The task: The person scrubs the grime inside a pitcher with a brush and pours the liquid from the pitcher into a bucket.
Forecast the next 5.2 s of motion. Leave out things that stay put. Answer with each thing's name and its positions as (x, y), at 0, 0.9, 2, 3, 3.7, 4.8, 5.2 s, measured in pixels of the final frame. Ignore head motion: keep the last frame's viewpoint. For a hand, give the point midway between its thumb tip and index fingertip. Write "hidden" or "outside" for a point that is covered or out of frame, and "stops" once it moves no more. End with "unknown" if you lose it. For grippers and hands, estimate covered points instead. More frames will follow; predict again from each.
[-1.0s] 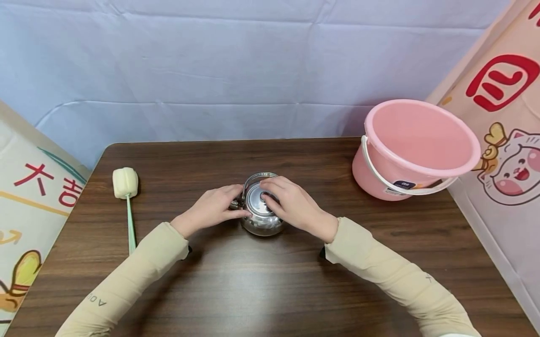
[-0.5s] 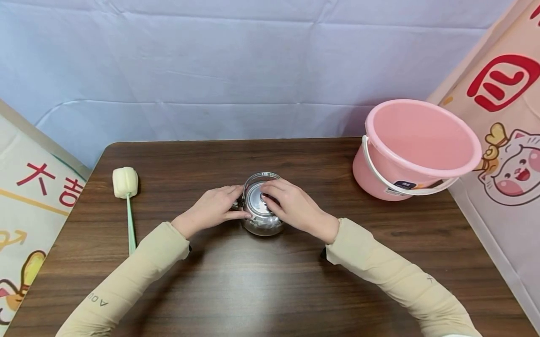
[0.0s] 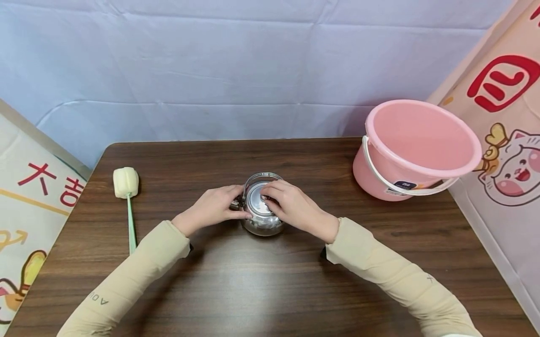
round metal teapot lid: (263, 198) (264, 197) (273, 180) (298, 162) (303, 171) (303, 180) (303, 182)
right hand: (269, 197) (268, 197) (280, 179) (305, 160) (310, 166) (308, 176) (308, 178)

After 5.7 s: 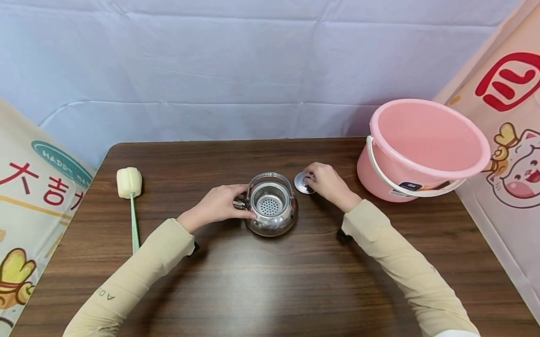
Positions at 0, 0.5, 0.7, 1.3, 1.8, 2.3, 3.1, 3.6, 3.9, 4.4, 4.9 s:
right hand: (311, 176) (307, 169) (304, 170) (292, 181) (281, 194) (277, 204) (273, 216) (273, 217) (273, 216) stops

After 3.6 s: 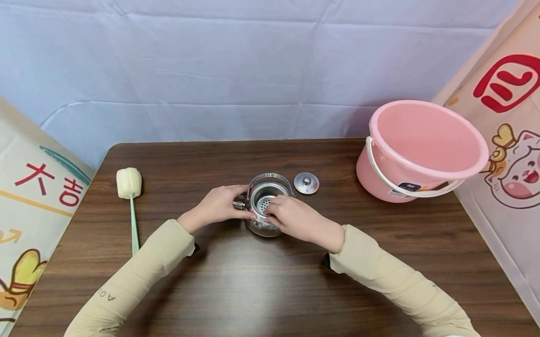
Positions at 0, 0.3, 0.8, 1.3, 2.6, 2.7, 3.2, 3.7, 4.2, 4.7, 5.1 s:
perforated metal tea strainer: (268, 201) (268, 201) (269, 200) (269, 199) (270, 193) (270, 191) (278, 180) (289, 172) (300, 167) (311, 166) (318, 166)
right hand: (273, 218) (272, 216) (273, 214) (274, 213) (277, 206) (277, 204) (285, 194) (294, 184) (305, 178) (315, 175) (323, 176)

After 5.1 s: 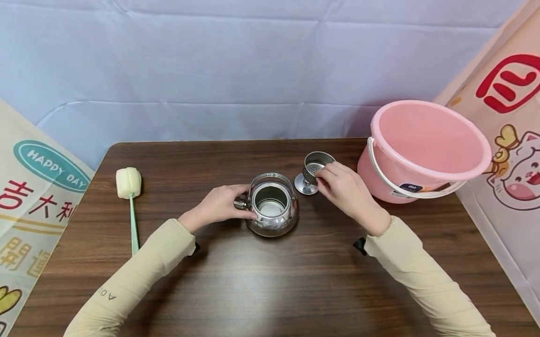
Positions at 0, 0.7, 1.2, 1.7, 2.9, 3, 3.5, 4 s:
perforated metal tea strainer: (319, 167) (330, 169) (334, 173) (336, 176) stops
right hand: (324, 176) (335, 179) (340, 181) (341, 183) (337, 183) (336, 181) (321, 179) (307, 179)

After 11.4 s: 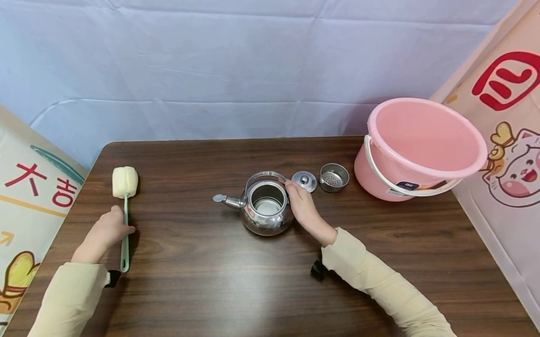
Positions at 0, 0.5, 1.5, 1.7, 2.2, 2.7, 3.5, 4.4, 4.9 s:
sponge brush with green handle: (126, 206) (127, 200) (133, 185) (138, 183) (149, 175) (163, 173) (181, 172) (203, 174) (214, 177)
left hand: (133, 224) (128, 216) (128, 198) (133, 196) (142, 191) (160, 185) (176, 180) (196, 177) (207, 177)

